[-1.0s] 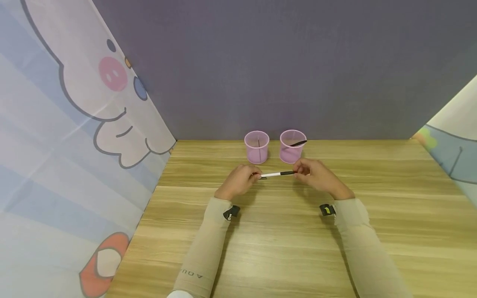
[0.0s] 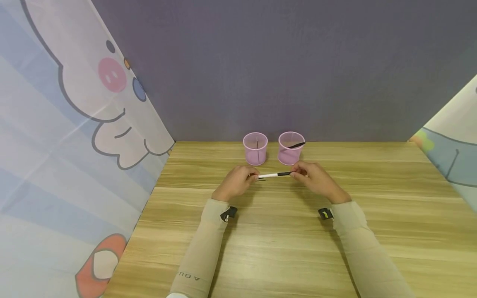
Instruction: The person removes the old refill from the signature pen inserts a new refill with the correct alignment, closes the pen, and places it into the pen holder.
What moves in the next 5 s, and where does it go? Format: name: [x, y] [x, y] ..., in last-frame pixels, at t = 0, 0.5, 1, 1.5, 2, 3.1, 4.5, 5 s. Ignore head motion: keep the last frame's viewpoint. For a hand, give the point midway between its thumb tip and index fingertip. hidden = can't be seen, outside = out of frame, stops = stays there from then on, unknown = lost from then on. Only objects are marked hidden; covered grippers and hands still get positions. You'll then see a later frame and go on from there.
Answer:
black and white pen: [273, 175] [273, 175] [274, 175] [274, 173] [274, 173] [273, 169] [279, 159] [282, 149]
left hand: [259, 179] [259, 179] [259, 179] [258, 177] [259, 176] [258, 174] [260, 167] [257, 157]
right hand: [293, 176] [294, 177] [295, 177] [296, 177] [297, 177] [293, 173] [300, 157] [307, 148]

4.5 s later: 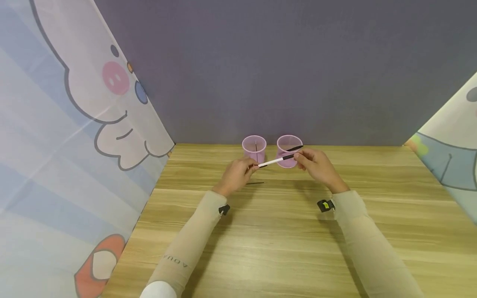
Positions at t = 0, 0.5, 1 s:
left hand: [258, 169] [255, 159] unknown
right hand: [297, 159] [304, 150] unknown

